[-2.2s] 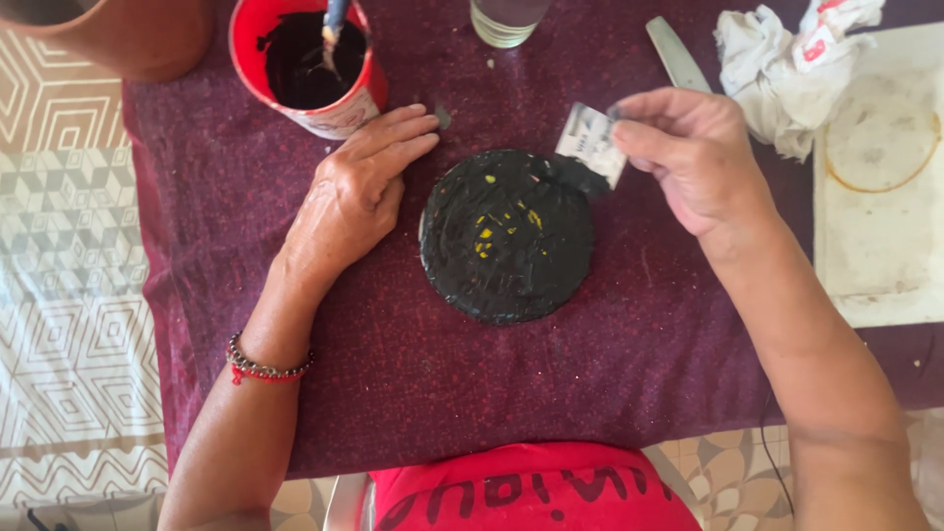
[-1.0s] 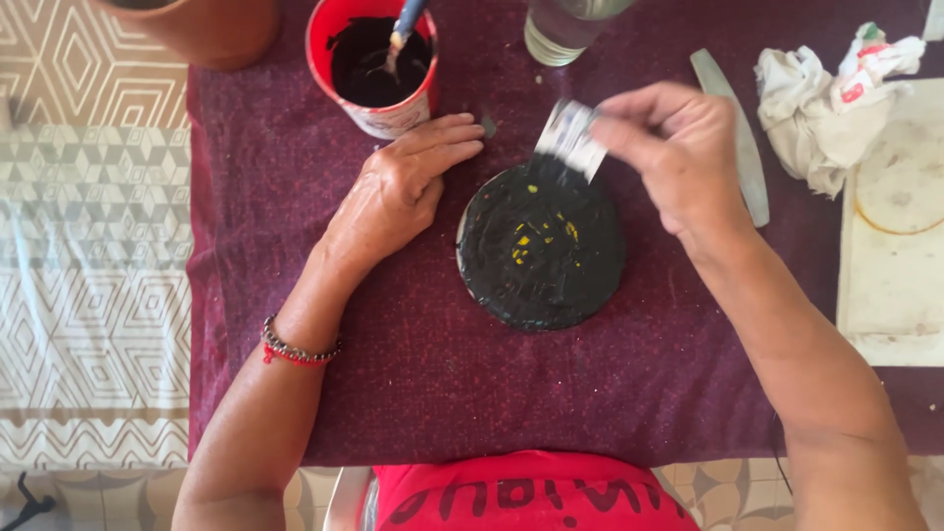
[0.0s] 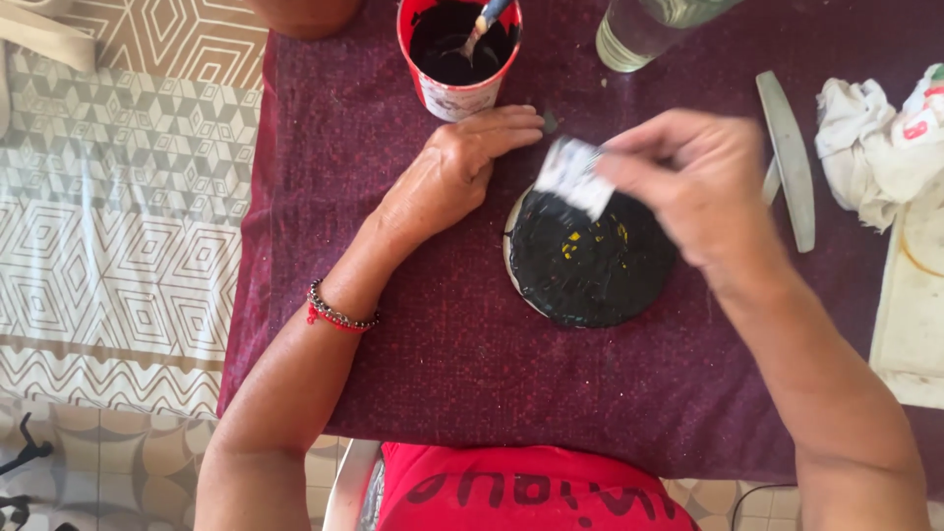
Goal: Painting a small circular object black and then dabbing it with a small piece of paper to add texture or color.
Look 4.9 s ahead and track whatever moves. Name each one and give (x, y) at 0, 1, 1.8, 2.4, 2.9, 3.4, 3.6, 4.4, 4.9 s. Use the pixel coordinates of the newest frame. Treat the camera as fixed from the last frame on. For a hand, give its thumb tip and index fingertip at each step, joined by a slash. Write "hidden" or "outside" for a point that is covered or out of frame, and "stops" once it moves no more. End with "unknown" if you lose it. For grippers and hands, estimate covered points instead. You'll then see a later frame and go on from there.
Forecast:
small white plastic card piece: (575, 180) (614, 251) (595, 189) (565, 181) (570, 174) (572, 183) (591, 162) (644, 164) (701, 179)
left hand: (477, 159)/(543, 133) (492, 150)/(548, 137) (486, 154)/(545, 139) (482, 142)/(546, 131) (476, 156)/(542, 129) (471, 160)/(542, 131) (471, 159)/(543, 129) (481, 156)/(546, 133) (507, 149)/(555, 141)
right hand: (589, 164)/(601, 147) (650, 269)/(638, 270) (614, 210)/(603, 212) (595, 161)/(586, 171) (598, 163)/(594, 162) (611, 173)/(591, 183) (625, 140)/(615, 152) (680, 165)/(674, 162) (722, 194)/(727, 188)

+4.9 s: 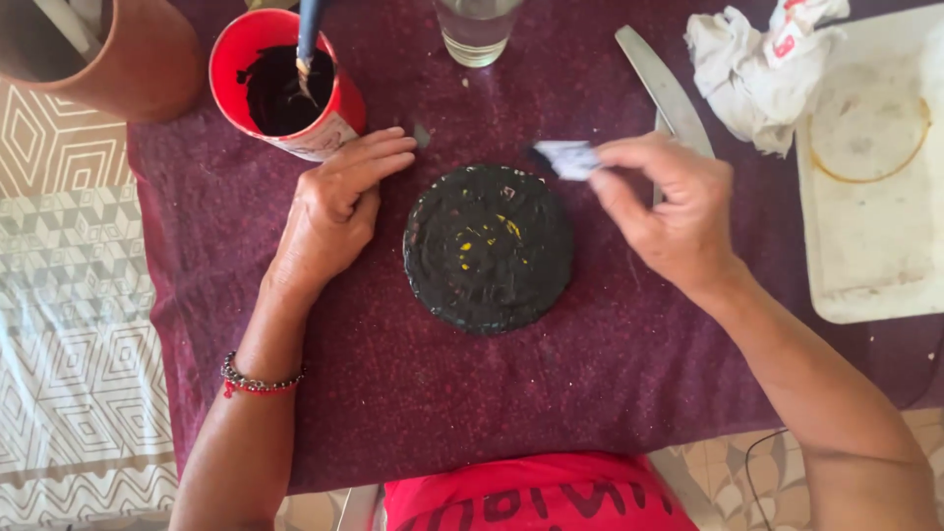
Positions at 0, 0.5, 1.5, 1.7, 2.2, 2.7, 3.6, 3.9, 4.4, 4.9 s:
small white plastic card piece: (565, 159) (587, 254) (570, 210) (589, 234) (575, 263) (609, 280) (636, 255) (613, 260) (573, 253) (601, 255)
right hand: (590, 168)/(591, 162) (613, 273)/(599, 272) (612, 224)/(591, 228) (630, 245)/(611, 244) (599, 297)/(582, 291) (621, 316)/(620, 312) (655, 250)/(655, 250) (634, 224)/(622, 244) (579, 195)/(615, 229) (637, 210)/(609, 233)

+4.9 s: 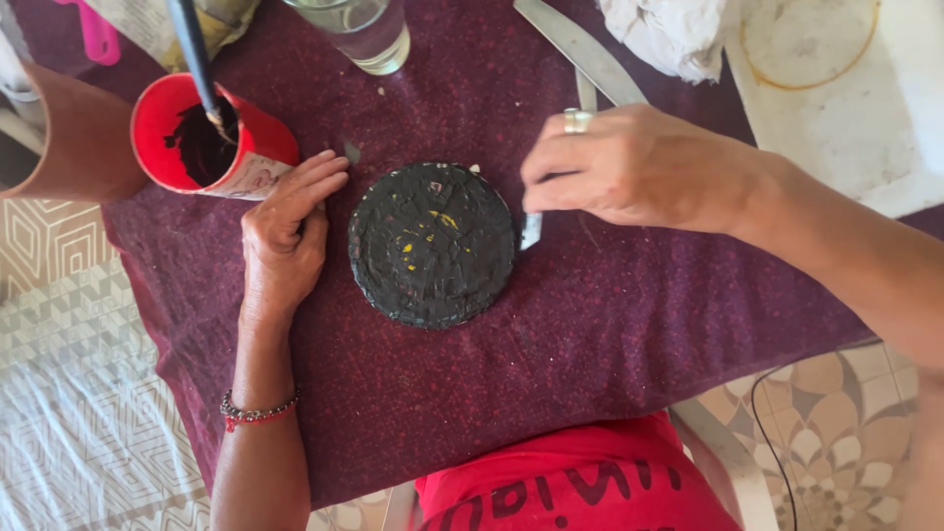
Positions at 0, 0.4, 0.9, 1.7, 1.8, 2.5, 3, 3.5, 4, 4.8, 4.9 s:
small white plastic card piece: (529, 229) (526, 218) (492, 202) (444, 337) (432, 359) (392, 280) (388, 309) (388, 339) (381, 329) (429, 302) (420, 236)
left hand: (313, 197)/(347, 179) (315, 200)/(350, 180) (312, 206)/(348, 181) (309, 217)/(339, 180) stops
right hand: (553, 176)/(532, 206) (550, 154)/(534, 183) (528, 173)/(524, 182) (457, 366)/(449, 350) (441, 394)/(437, 375) (403, 285)/(409, 291) (409, 309)/(394, 313) (416, 361)/(406, 347) (404, 330)/(393, 334) (458, 301)/(438, 300) (438, 231)/(430, 226)

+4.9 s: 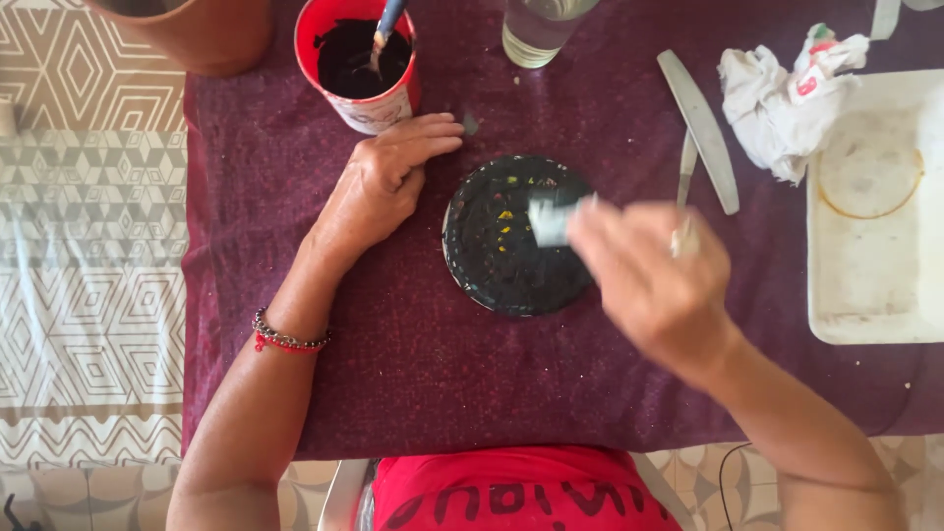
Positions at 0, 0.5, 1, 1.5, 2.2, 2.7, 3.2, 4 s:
small white plastic card piece: (556, 220) (564, 297) (582, 266) (582, 221) (550, 248) (516, 180) (539, 250) (556, 290)
right hand: (571, 222)/(577, 214) (588, 305)/(582, 297) (621, 289)/(601, 275) (617, 240)/(598, 229) (562, 253)/(565, 251) (536, 171)/(535, 174) (572, 239)/(566, 245) (586, 267)/(568, 277)

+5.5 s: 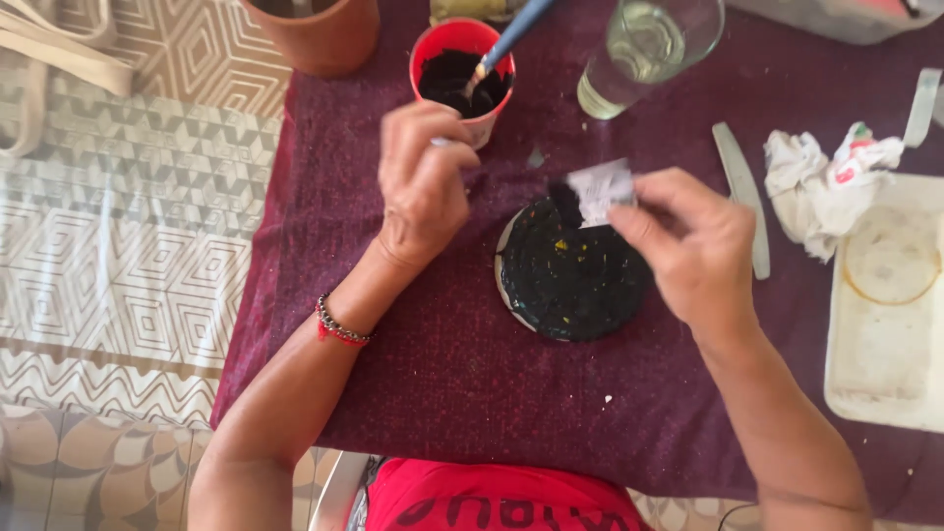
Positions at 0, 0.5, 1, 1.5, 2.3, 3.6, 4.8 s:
small white plastic card piece: (593, 195) (650, 46) outside (680, 34) (673, 56) (562, 110) hidden
red plastic cup of black paint: (463, 77) (463, 77) (497, 81) (535, 137) (521, 150) stops
blue-handled utensil: (509, 38) (509, 38) (509, 38) (509, 38) (533, 27) (548, 7) (612, 78)
left hand: (454, 144)/(469, 160) (526, 54)/outside (538, 147)/outside (566, 202)/(515, 54) (551, 74)/(532, 58) (560, 54)/(545, 25) (607, 117)/(597, 87)
right hand: (611, 209)/(618, 195) (666, 66)/(677, 48) (710, 16)/outside (712, 53)/(731, 35) (703, 65)/(712, 39) (584, 111)/(575, 100) (583, 108)/(585, 129)

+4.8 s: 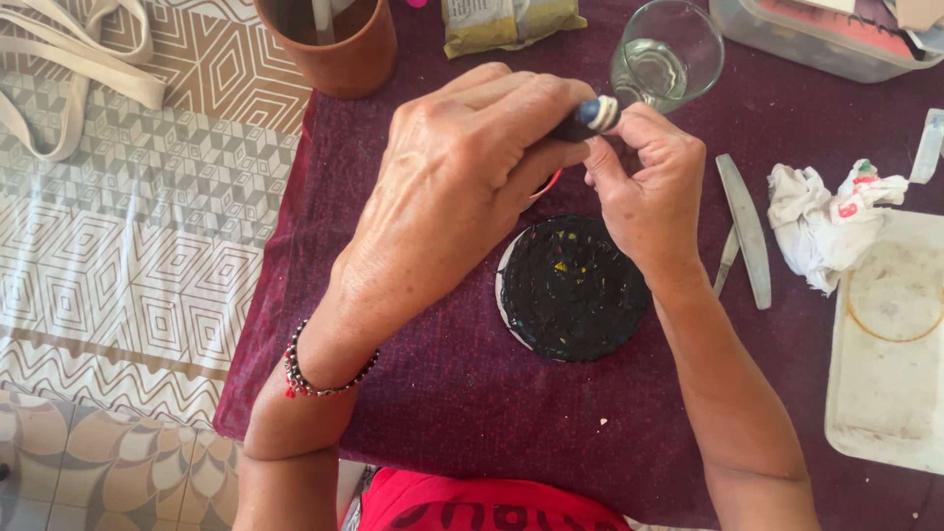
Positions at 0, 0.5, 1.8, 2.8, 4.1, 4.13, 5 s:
small white plastic card piece: hidden hidden (565, 156) (555, 179) (556, 182) (556, 182) (562, 187)
left hand: (594, 146)/(586, 117) (601, 155)/(587, 142) (510, 76)/(461, 75) (573, 126)/(552, 105) (574, 143)/(564, 123) (575, 145)/(563, 124) (567, 169)/(551, 157)
right hand: (582, 131)/(583, 151) (601, 129)/(609, 169) (601, 144)/(593, 149) (580, 155)/(571, 156) (581, 151)/(577, 154) (581, 151)/(577, 154) (592, 143)/(587, 150)

